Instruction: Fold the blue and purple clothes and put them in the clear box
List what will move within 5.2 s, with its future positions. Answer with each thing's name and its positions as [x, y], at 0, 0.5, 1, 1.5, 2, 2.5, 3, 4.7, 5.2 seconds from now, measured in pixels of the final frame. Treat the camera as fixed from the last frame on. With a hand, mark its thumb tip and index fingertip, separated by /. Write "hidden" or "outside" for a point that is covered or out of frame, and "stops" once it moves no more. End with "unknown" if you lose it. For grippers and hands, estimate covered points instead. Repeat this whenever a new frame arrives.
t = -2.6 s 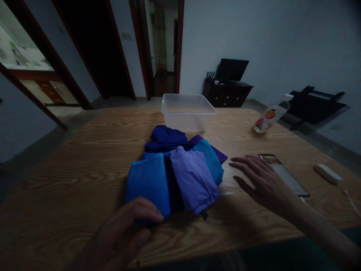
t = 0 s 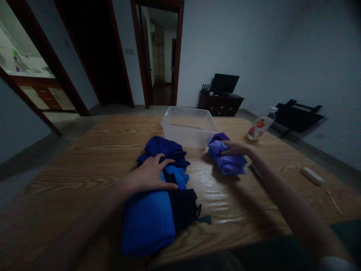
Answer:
purple and teal clothes bundle: hidden [228, 145] [228, 145] [228, 145] [228, 145] [228, 145] [228, 145] [235, 150] [235, 150]
royal blue garment: [148, 220] [144, 221] [189, 169] [219, 148] [220, 145] [225, 136] stops
dark navy garment: [183, 207] [183, 207] [183, 207] [183, 207] [183, 207] [158, 197] [137, 182] [115, 157] [148, 145]
bright and deep blue clothes pile: [166, 160] [166, 160] [166, 160] [166, 160] [166, 160] [160, 159] [152, 147] [145, 140] [139, 136]
left hand: [177, 185]/[174, 161] [164, 157]/[168, 153] [164, 156]/[167, 154] [166, 159]/[167, 154] [172, 169]/[170, 157] [179, 208]/[184, 182] [156, 175]/[162, 155] [121, 155]/[119, 139] [161, 151]/[159, 136]

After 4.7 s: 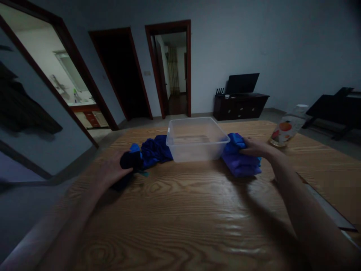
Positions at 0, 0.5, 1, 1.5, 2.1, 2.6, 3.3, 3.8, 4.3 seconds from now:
purple and teal clothes bundle: [244, 162] [243, 162] [243, 162] [243, 159] [240, 158] [236, 156] [226, 148] stops
royal blue garment: [234, 145] [234, 146] [234, 147] [230, 146] [228, 146] [220, 139] stops
dark navy garment: [127, 167] [156, 155] [153, 159] [153, 159] [152, 159] [154, 158] [152, 156] [187, 209] [187, 224]
bright and deep blue clothes pile: [152, 151] [147, 148] [157, 141] stops
left hand: [131, 166]/[131, 151] [168, 161]/[167, 146] [153, 145]/[151, 140] [149, 146]/[150, 142] [148, 146]/[149, 142] [150, 147]/[150, 142] [150, 143]/[148, 143] [174, 198]/[183, 187] [174, 221]/[183, 205]

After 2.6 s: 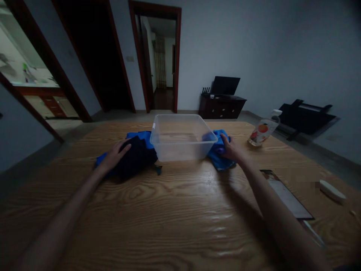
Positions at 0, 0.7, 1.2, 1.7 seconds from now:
dark navy garment: [134, 158] [133, 156] [176, 226] [173, 240]
left hand: [130, 145]/[130, 139] [130, 140]/[127, 141] [159, 211]/[169, 194] [157, 236]/[168, 213]
right hand: [219, 154]/[222, 134] [228, 142]/[230, 138] [203, 173]/[196, 163] [192, 189]/[186, 182]

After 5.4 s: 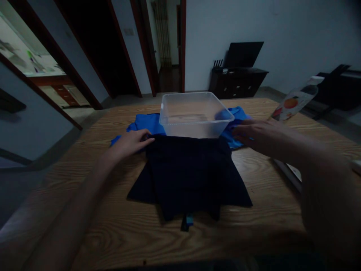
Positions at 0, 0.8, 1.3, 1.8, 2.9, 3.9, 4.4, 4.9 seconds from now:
dark navy garment: [190, 175] [192, 198] [197, 220] [197, 206] [194, 205] [195, 207] [196, 205] [197, 209]
left hand: [155, 139]/[151, 140] [142, 209]/[139, 207] [142, 204]/[152, 186] [156, 159]/[156, 162] unknown

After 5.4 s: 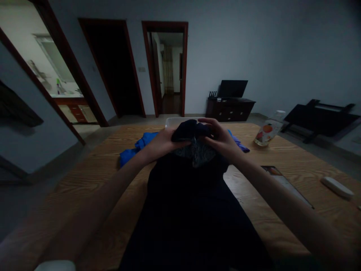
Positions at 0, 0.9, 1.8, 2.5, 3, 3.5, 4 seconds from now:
dark navy garment: [192, 203] [189, 185] [194, 196] [194, 199] [192, 198] stops
left hand: [190, 143]/[189, 137] [188, 115]/[192, 106] [190, 206]/[200, 199] [172, 170]/[167, 165] [166, 167]/[162, 168] [163, 167]/[160, 165] [167, 171]/[162, 162]
right hand: [199, 138]/[198, 121] [197, 114]/[195, 106] [213, 200]/[201, 191] [219, 169]/[221, 164] [227, 174]/[227, 168] [233, 180]/[234, 172] [222, 181]/[225, 170]

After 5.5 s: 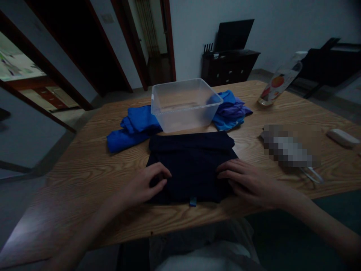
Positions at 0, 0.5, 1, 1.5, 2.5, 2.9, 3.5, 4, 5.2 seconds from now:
dark navy garment: [193, 167] [192, 167] [190, 169] [187, 162] [189, 176] [190, 176] [190, 176] [193, 176] [197, 175]
left hand: [163, 177]/[168, 175] [162, 141]/[159, 138] [156, 142]/[154, 140] [148, 134]/[146, 131] [135, 198]/[149, 193] [162, 179]/[166, 163] [182, 180]/[176, 159] [193, 188]/[184, 162] [193, 177]/[186, 158]
right hand: [229, 179]/[218, 177] [218, 138]/[215, 136] [213, 139]/[207, 135] [219, 124]/[218, 123] [248, 181]/[238, 181] [222, 172]/[209, 159] [203, 177]/[199, 157] [203, 183]/[200, 161] [230, 164]/[230, 161]

